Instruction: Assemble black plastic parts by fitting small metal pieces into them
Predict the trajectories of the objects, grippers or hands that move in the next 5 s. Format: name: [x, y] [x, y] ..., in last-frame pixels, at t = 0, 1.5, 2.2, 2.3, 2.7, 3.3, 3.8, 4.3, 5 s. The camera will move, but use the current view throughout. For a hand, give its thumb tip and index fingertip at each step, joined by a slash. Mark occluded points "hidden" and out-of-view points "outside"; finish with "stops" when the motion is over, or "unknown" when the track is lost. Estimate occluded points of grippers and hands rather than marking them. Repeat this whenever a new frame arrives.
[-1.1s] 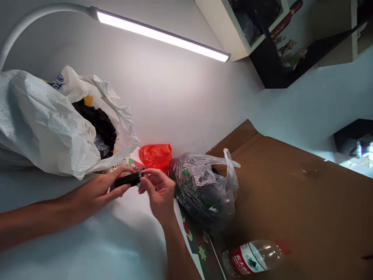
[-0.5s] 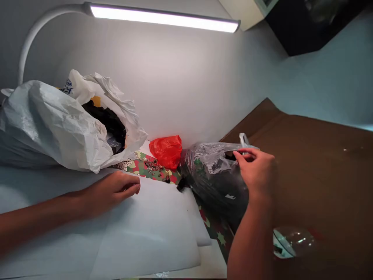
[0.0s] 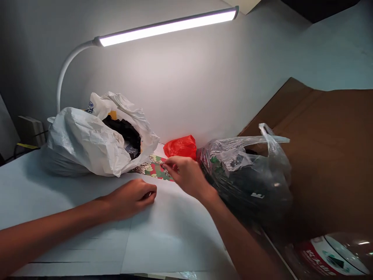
black ribbed plastic part: [200, 185] [200, 185] [200, 185] [200, 185] [199, 185] [179, 198] [151, 186] [172, 187] [174, 131]
left hand: [152, 196]/[143, 203] [164, 184]/[153, 191] [146, 217]/[142, 213] [139, 239]/[147, 215] [129, 240]/[142, 214] [150, 221]/[165, 187] [160, 193]/[160, 190] [179, 195]/[184, 186] [182, 145]/[174, 143]
right hand: [166, 165]/[164, 168] [187, 179]/[183, 176] [198, 174]/[189, 171] [203, 177]/[192, 173] [199, 189]/[193, 180] [180, 206]/[179, 201] [175, 192]/[171, 189] [163, 235]/[157, 206] [153, 185]/[148, 181]

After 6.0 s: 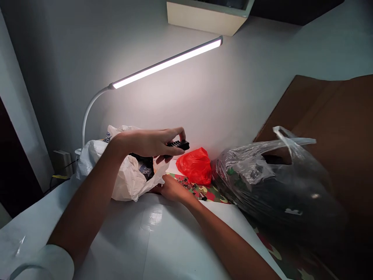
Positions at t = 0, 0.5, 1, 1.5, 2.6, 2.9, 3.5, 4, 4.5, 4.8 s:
black ribbed plastic part: [178, 145] [177, 139] [177, 141] [176, 147] [174, 146] [173, 145] [172, 144] [174, 145] [172, 144] [171, 143]
left hand: [187, 153]/[182, 147] [186, 144]/[185, 137] [184, 147]/[180, 145] [184, 153]/[180, 151] [183, 153]/[178, 150] [182, 152]/[177, 150] [181, 152]/[175, 148] [182, 152]/[179, 149] [180, 150]/[177, 148] [179, 147]/[177, 147]
right hand: [153, 189]/[153, 188] [187, 161]/[187, 161] [179, 204]/[176, 205] [149, 217]/[153, 208] [154, 213]/[153, 202] [154, 208]/[153, 206] [145, 228]/[152, 210] [151, 215]/[152, 209] [159, 214]/[154, 208] [163, 217]/[155, 210]

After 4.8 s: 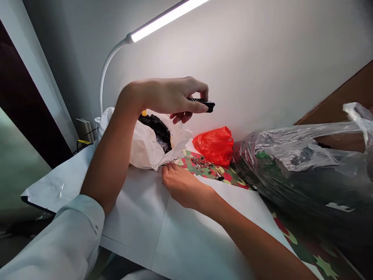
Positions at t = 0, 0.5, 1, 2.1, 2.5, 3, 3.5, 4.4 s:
black ribbed plastic part: [201, 104] [200, 102] [199, 106] [202, 105] [215, 78] [239, 76] [252, 66] [265, 67]
flat silver metal plate: hidden hidden [192, 187] hidden hidden [266, 72] [281, 60] [275, 65]
left hand: [209, 113]/[203, 114] [208, 109]/[199, 112] [206, 110]/[198, 112] [212, 109]/[205, 110] [225, 96]/[231, 75] [263, 86]/[241, 85] [269, 73]/[269, 69] [277, 75]/[282, 61]
right hand: [176, 186]/[168, 179] [172, 181]/[163, 179] [194, 189]/[190, 190] [193, 186]/[198, 192] [287, 99]/[298, 104] [287, 52]/[273, 70] [307, 40]/[297, 58] [321, 32]/[299, 60]

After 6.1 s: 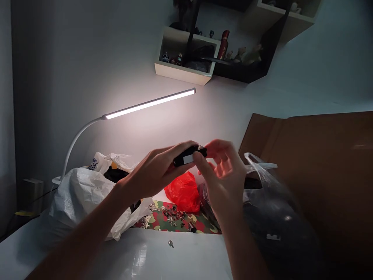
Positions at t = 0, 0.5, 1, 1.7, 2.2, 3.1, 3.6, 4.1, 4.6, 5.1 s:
black ribbed plastic part: [190, 156] [212, 153] [231, 154] [231, 157] [216, 156] [211, 152] [208, 151] stops
flat silver metal plate: [189, 159] [211, 154] [231, 156] [230, 159] [214, 158] [212, 151] [210, 152] [208, 154] [209, 157] [211, 154]
small metal clip: [171, 243] [171, 243] [171, 243] hidden hidden [186, 154] [187, 153] stops
left hand: [194, 163]/[201, 147] [188, 200]/[188, 188] [172, 247]/[173, 237] [171, 243]/[172, 239] [185, 236]/[184, 235] [188, 155]/[185, 154] [193, 154]/[185, 155] [190, 149]/[191, 156] [189, 148]/[183, 163] [188, 153]/[189, 154]
right hand: [193, 152]/[204, 149] [215, 150]/[219, 149] [234, 151]/[240, 149] [233, 152]/[239, 152] [217, 152]/[224, 150] [216, 147]/[220, 149] [214, 149]/[217, 148] [211, 150]/[214, 148] stops

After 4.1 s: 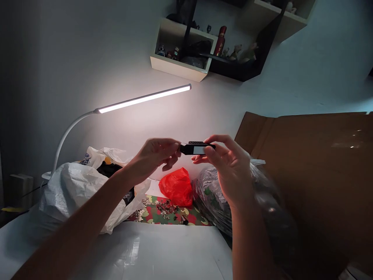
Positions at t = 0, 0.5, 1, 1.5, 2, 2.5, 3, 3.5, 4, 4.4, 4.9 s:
black ribbed plastic part: [197, 149] [196, 150] [198, 149] [197, 149] [195, 150] [195, 150] [197, 146] [194, 152] [196, 155] [206, 144] [206, 148]
left hand: [182, 144]/[182, 152] [181, 144]/[175, 159] [179, 148]/[181, 150] [180, 146]/[179, 152] [181, 146]/[177, 148] [182, 147]/[186, 141] [187, 154]/[182, 135] [182, 147]/[180, 152] [185, 152]/[185, 160] [193, 158]/[189, 139] [196, 168]/[186, 148]
right hand: [202, 146]/[205, 144] [203, 148]/[203, 145] [204, 146]/[205, 144] [204, 147]/[203, 145] [202, 148]/[202, 145] [202, 148]/[202, 145] [199, 149]/[207, 142] [197, 154]/[206, 146] [199, 154]/[203, 146] [208, 148]/[217, 142] [209, 150]/[217, 143]

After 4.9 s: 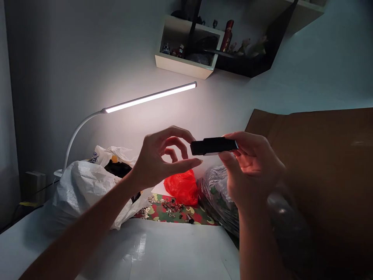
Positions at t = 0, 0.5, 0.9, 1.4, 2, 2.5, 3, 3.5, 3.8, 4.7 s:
black ribbed plastic part: [214, 145] [213, 148] [211, 148] [216, 144] [211, 151] [211, 149] [210, 145] [210, 147] [210, 143] [189, 151]
left hand: [204, 166]/[193, 146] [206, 162]/[191, 150] [203, 163]/[194, 157] [205, 166]/[200, 147] [204, 182]/[193, 156] [211, 170]/[193, 153] [199, 161]/[191, 149] [201, 159]/[192, 145] [206, 157]/[197, 139] [190, 139]/[194, 146]
right hand: [216, 147]/[225, 140] [216, 149]/[225, 138] [215, 150]/[223, 139] [218, 148]/[228, 138] [213, 150]/[220, 140] [215, 148]/[220, 140] [215, 147]/[220, 139] [212, 150]/[221, 141] [212, 150]/[219, 145] [191, 159]/[187, 160]

